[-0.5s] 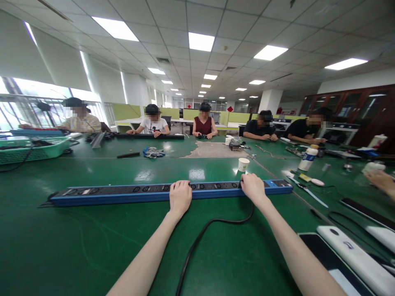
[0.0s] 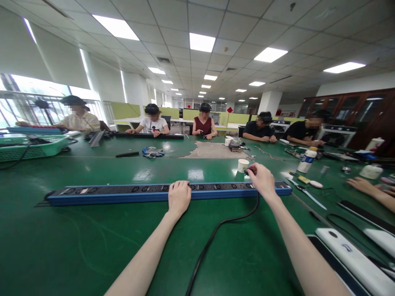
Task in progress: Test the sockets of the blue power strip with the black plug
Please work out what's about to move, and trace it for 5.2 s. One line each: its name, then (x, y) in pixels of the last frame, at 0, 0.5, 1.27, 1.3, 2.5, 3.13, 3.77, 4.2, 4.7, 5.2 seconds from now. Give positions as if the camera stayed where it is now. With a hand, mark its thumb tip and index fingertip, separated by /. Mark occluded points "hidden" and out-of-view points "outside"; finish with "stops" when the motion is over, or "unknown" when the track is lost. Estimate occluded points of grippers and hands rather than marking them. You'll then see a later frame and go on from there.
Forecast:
black plug with power cord: (251, 172) (269, 181) (267, 182) (267, 182) (273, 183) (274, 184) (286, 173) (283, 188) (287, 162) (294, 154)
right hand: (250, 170)/(250, 170) (269, 179)/(268, 178) (267, 181)/(266, 179) (268, 180)/(267, 178) (275, 184)/(273, 181) (276, 185)/(273, 181) (290, 176)/(284, 171) (285, 192)/(278, 186) (285, 160)/(288, 158) (288, 152)/(292, 158)

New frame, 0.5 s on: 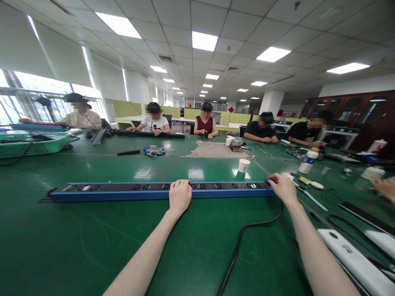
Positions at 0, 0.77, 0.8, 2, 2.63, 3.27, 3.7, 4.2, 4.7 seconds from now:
black plug with power cord: (270, 182) (268, 183) (268, 183) (274, 184) (275, 184) (287, 174) (284, 188) (288, 163) (295, 155)
right hand: (270, 180)/(269, 178) (268, 182)/(267, 180) (269, 180)/(268, 178) (276, 185)/(274, 181) (277, 186)/(274, 181) (291, 176)/(285, 172) (285, 193)/(278, 187) (287, 161)/(289, 159) (289, 153)/(293, 158)

